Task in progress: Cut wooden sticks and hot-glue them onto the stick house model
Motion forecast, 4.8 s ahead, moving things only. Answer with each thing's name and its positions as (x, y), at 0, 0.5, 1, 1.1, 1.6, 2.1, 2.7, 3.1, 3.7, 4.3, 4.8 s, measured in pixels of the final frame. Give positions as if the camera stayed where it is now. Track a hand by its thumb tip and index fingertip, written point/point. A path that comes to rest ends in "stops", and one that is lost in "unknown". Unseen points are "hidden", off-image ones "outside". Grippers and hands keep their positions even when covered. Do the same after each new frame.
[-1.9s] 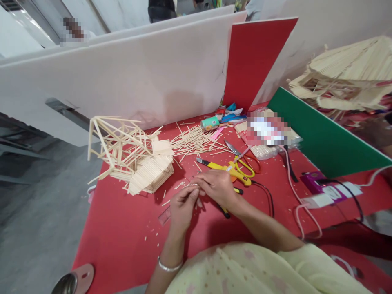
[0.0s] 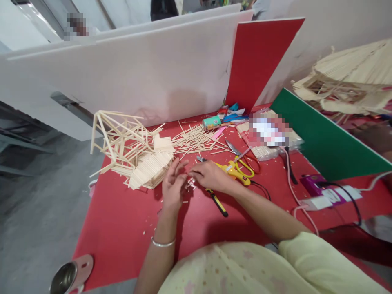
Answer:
left hand: (186, 173)/(182, 163) (196, 188)/(191, 176) (189, 188)/(190, 191) (191, 190)/(193, 193) (184, 183)/(187, 197) (182, 185)/(185, 185) (187, 187)/(191, 187) (193, 193)/(191, 178) (179, 188)/(184, 193) (174, 188)/(189, 178) (178, 196)/(188, 174)
right hand: (191, 173)/(191, 180) (187, 182)/(185, 184) (190, 182)/(191, 182) (187, 190)/(181, 186) (193, 175)/(202, 184) (208, 162)/(208, 167) (189, 188)/(184, 187) (187, 188)/(190, 191) (185, 187)/(186, 187) (177, 175)/(178, 178) (159, 237)/(152, 201)

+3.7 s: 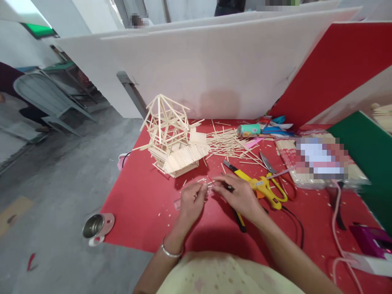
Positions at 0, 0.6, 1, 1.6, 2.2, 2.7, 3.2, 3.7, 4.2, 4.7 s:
left hand: (207, 186)/(210, 193) (204, 184)/(220, 179) (212, 194)/(222, 176) (213, 183)/(221, 179) (213, 189)/(212, 188) (198, 184)/(199, 182) (187, 180)/(183, 172) (181, 178)/(176, 173) (175, 178)/(171, 170) (182, 179)/(179, 173)
right hand: (215, 187)/(215, 188) (210, 173)/(208, 176) (184, 226)/(184, 189) (221, 181)/(230, 155) (238, 177)/(233, 176) (214, 177)/(210, 168) (197, 162)/(195, 156) (194, 168)/(192, 166) (195, 177)/(189, 174) (196, 159)/(191, 157)

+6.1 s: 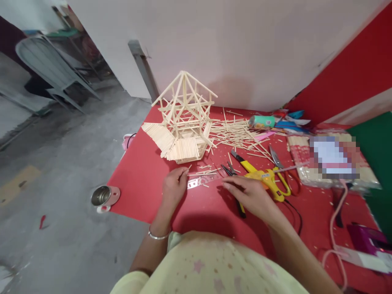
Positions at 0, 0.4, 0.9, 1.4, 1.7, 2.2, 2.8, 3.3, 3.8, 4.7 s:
thin wooden stick: hidden hidden hidden hidden hidden (208, 169) (204, 162) stops
left hand: (186, 172)/(189, 171) (187, 170)/(188, 171) (187, 168)/(187, 171) (190, 172)/(191, 172) (192, 174)/(192, 177) (209, 180)/(206, 184) (198, 158)/(200, 165) (200, 151)/(204, 155) (197, 152)/(202, 155) (196, 152)/(202, 154)
right hand: (227, 184)/(221, 182) (219, 180)/(218, 183) (215, 188)/(212, 188) (219, 189)/(217, 190) (218, 192)/(216, 193) (211, 180)/(204, 177) (203, 161)/(203, 168) (203, 160)/(201, 168) (201, 157)/(201, 168) (201, 156)/(201, 168)

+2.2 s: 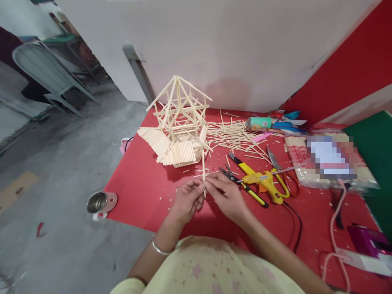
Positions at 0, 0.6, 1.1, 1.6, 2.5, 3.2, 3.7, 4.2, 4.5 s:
thin wooden stick: (204, 173) (200, 166) (200, 165) (199, 166) (198, 165) (207, 170) (220, 193) (226, 201) (221, 184)
left hand: (205, 185)/(202, 188) (194, 162)/(196, 169) (196, 155)/(200, 159) (193, 156)/(198, 158) (192, 156)/(198, 158) (202, 170)/(208, 170) (215, 194)/(214, 181) (222, 201)/(225, 206) (214, 189)/(216, 193)
right hand: (207, 184)/(201, 181) (199, 166)/(199, 172) (199, 164)/(197, 172) (197, 161)/(198, 171) (197, 160)/(197, 171) (209, 173)/(206, 181) (227, 197)/(226, 204) (230, 202)/(232, 204) (270, 187)/(270, 182)

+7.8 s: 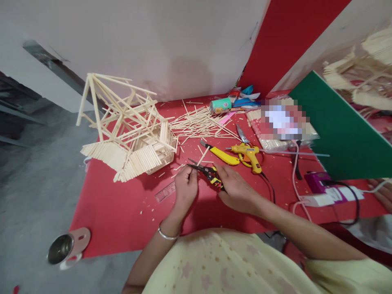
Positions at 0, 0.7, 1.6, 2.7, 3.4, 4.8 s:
thin wooden stick: (201, 160) (200, 159) (202, 163) (188, 178) (163, 158) (164, 157)
black and yellow snips: (213, 176) (210, 176) (214, 181) (218, 183) (219, 186) (219, 186)
left hand: (195, 169)/(196, 178) (192, 170)/(195, 178) (199, 174)/(198, 184) (185, 173)/(186, 175) (162, 161)/(166, 165) (162, 161)/(167, 161)
right hand: (223, 190)/(213, 165) (220, 189)/(211, 164) (225, 193)/(210, 174) (219, 189)/(221, 174) (166, 163)/(167, 168) (167, 166)/(167, 171)

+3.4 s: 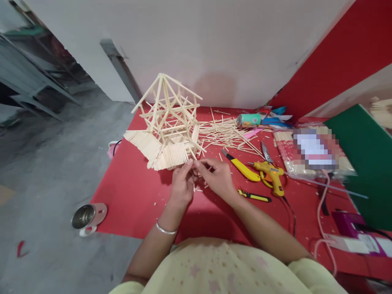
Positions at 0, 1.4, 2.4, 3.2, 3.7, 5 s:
thin wooden stick: (194, 157) (194, 156) (216, 173) (213, 173) (213, 173) (216, 175)
yellow utility knife: (243, 168) (243, 168) (243, 168) (243, 168) (239, 163) (261, 181)
left hand: (193, 159)/(194, 164) (193, 160)/(195, 161) (219, 176)/(219, 175) (214, 175)/(215, 176) (214, 174)/(213, 175) (218, 179)/(219, 180)
right hand: (196, 163)/(194, 167) (197, 165)/(194, 170) (250, 196)/(249, 194) (246, 182)/(245, 180) (244, 174)/(245, 166) (278, 184)/(282, 183)

